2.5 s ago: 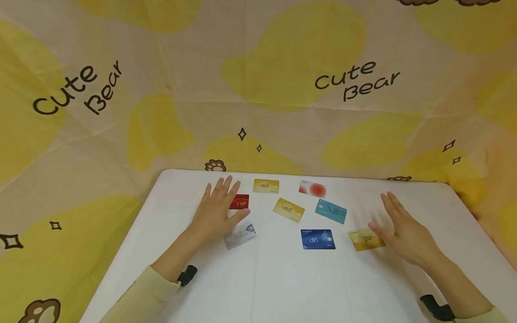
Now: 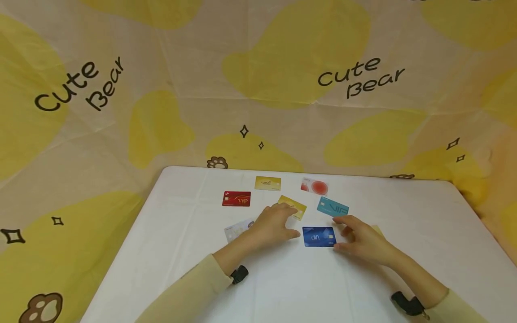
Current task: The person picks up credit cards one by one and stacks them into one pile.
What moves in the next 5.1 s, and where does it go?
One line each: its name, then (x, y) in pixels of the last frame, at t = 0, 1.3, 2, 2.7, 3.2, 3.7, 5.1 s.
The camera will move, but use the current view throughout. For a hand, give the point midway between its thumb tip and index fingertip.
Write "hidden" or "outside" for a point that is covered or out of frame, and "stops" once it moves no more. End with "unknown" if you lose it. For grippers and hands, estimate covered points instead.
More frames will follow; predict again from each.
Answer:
dark blue VIP card: (319, 237) (318, 236) (319, 237) (318, 236) (318, 235) (318, 234) (303, 247)
left hand: (296, 224) (303, 238) (303, 239) (304, 238) (301, 232) (300, 230) (286, 244)
right hand: (330, 235) (326, 238) (326, 239) (326, 238) (326, 236) (328, 230) (313, 245)

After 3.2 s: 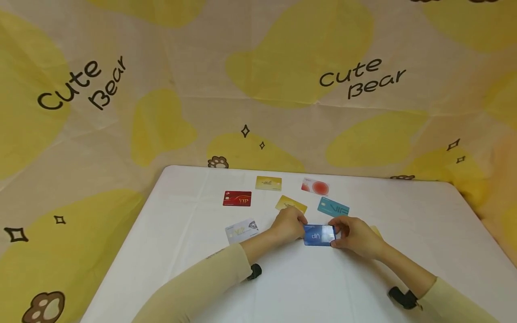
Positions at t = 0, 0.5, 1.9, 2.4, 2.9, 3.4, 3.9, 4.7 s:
dark blue VIP card: (319, 235) (318, 234) (304, 247) (301, 255) stops
left hand: (302, 231) (301, 229) (287, 244) (285, 252) stops
right hand: (327, 236) (329, 230) (314, 245) (310, 252) stops

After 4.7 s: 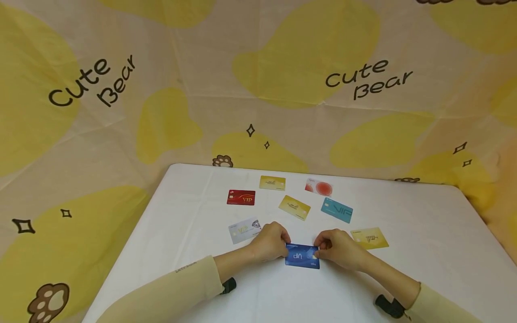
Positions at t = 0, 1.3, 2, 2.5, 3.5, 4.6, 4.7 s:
left hand: (287, 251) (252, 219) (230, 214) (224, 214) (226, 228) (231, 235) (230, 235)
right hand: (312, 254) (308, 230) (290, 224) (277, 220) (257, 220) (252, 227) (252, 227)

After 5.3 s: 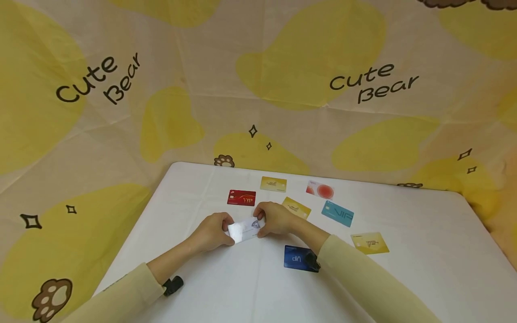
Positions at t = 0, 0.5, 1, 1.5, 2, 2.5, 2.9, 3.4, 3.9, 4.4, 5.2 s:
silver-white VIP card: (245, 229) (244, 230) (244, 229) (244, 229) (246, 229) (250, 229) (256, 231) (267, 231) (278, 236) (287, 241) (299, 248)
left hand: (231, 236) (230, 235) (229, 232) (229, 229) (231, 228) (235, 227) (240, 228) (252, 227) (263, 230) (274, 236) (285, 242)
right hand: (252, 228) (251, 229) (250, 228) (251, 222) (254, 222) (259, 222) (265, 225) (278, 226) (289, 232) (299, 237) (309, 244)

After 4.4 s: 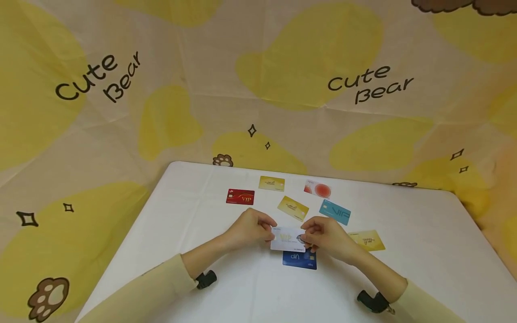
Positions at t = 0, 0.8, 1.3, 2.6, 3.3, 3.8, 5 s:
silver-white VIP card: (288, 239) (299, 245) (301, 249) (300, 255) (300, 255) (300, 255) (300, 251)
left hand: (273, 234) (284, 240) (286, 244) (284, 249) (283, 250) (282, 250) (296, 232)
right hand: (298, 235) (308, 242) (310, 247) (309, 253) (309, 253) (308, 254) (323, 242)

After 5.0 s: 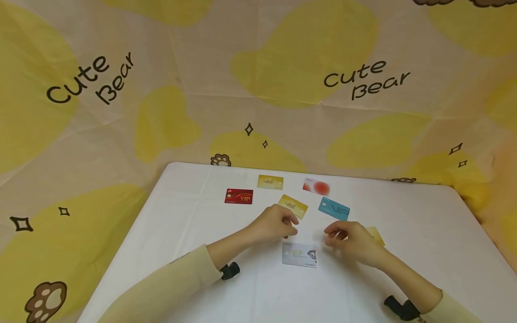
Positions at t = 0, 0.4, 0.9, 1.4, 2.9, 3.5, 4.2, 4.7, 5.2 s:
left hand: (295, 231) (311, 225) (329, 221) (342, 224) (351, 238) (351, 243) (351, 239) (350, 237) (352, 232)
right hand: (322, 240) (335, 234) (352, 226) (366, 223) (370, 235) stops

